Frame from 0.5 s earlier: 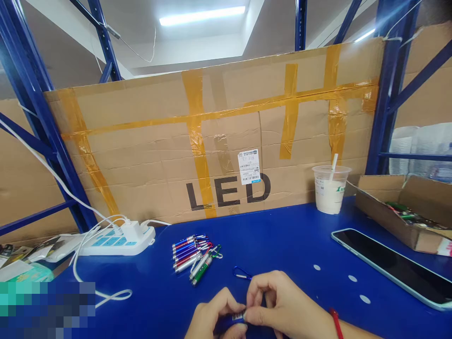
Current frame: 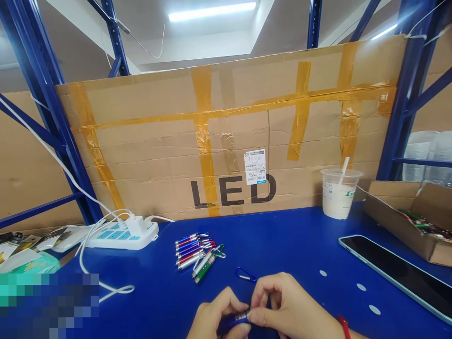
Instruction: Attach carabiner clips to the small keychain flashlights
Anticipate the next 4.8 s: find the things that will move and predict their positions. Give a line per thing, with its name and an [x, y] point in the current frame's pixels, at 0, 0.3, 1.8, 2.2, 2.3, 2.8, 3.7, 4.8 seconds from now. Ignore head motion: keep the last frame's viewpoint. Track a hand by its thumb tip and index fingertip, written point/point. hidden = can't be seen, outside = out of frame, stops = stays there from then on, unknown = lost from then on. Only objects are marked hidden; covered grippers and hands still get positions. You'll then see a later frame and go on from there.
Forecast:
blue keychain flashlight: [236, 318] [237, 317] [241, 321] [239, 318] [239, 317] [236, 313] [236, 309] [233, 315]
left hand: [251, 324]/[244, 321] [247, 319]/[250, 309] [246, 326]/[256, 308] unknown

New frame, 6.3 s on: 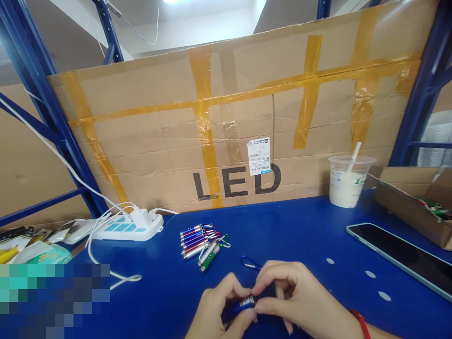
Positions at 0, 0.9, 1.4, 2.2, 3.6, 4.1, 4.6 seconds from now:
blue keychain flashlight: [240, 306] [241, 307] [245, 311] [242, 299] [253, 315] [253, 303] [242, 297]
left hand: [257, 309]/[247, 311] [255, 307]/[248, 310] [256, 312]/[261, 306] [249, 299]/[256, 300] [260, 317]/[260, 315] unknown
right hand: [249, 311]/[253, 300] [249, 308]/[256, 296] [253, 305]/[259, 297] [246, 299]/[258, 298] unknown

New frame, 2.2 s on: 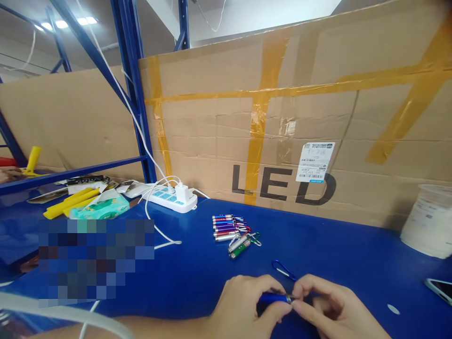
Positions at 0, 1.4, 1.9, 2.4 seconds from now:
blue keychain flashlight: [275, 299] [291, 319] [294, 308] [281, 296]
left hand: [286, 303]/[292, 306] [305, 325]/[294, 322] unknown

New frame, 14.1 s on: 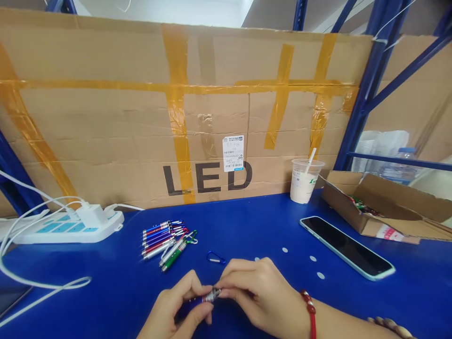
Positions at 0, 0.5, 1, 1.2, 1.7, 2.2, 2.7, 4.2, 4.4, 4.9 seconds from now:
blue keychain flashlight: [205, 298] [201, 307] [214, 310] [211, 306] [199, 297] [202, 297] [203, 303] [202, 306] [202, 308] [202, 303]
left hand: [212, 296]/[205, 313] [211, 303]/[209, 320] [210, 311]/[214, 337] [213, 307]/[215, 324] [212, 292]/[221, 289] [210, 292]/[218, 290] [211, 301]/[220, 310] [210, 300]/[206, 314] [212, 306]/[207, 316] [214, 299]/[223, 300]
right hand: [222, 286]/[213, 300] [206, 305]/[218, 320] [211, 311]/[222, 329] [211, 304]/[222, 323] [210, 282]/[217, 310] [218, 292]/[218, 288] [217, 299]/[218, 297] [221, 290]/[221, 308] [215, 291]/[226, 312] [209, 280]/[225, 314]

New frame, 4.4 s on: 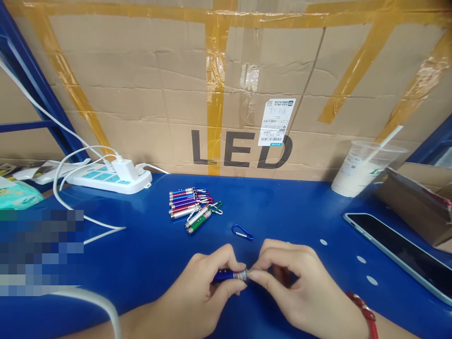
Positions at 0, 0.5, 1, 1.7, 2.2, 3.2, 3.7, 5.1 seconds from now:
blue keychain flashlight: [230, 276] [232, 272] [230, 269] [234, 277] [233, 277] [230, 267] [231, 276] hidden
left hand: [241, 277]/[236, 285] [246, 272]/[256, 276] [243, 269]/[250, 270] [240, 277]/[238, 289] [240, 276]/[238, 288] [241, 266]/[250, 268] [242, 277]/[243, 285] unknown
right hand: [246, 264]/[257, 287] [243, 253]/[256, 289] [248, 267]/[251, 269] [251, 272]/[253, 289] [246, 267]/[252, 289] [247, 272]/[250, 268] [249, 270]/[253, 279] unknown

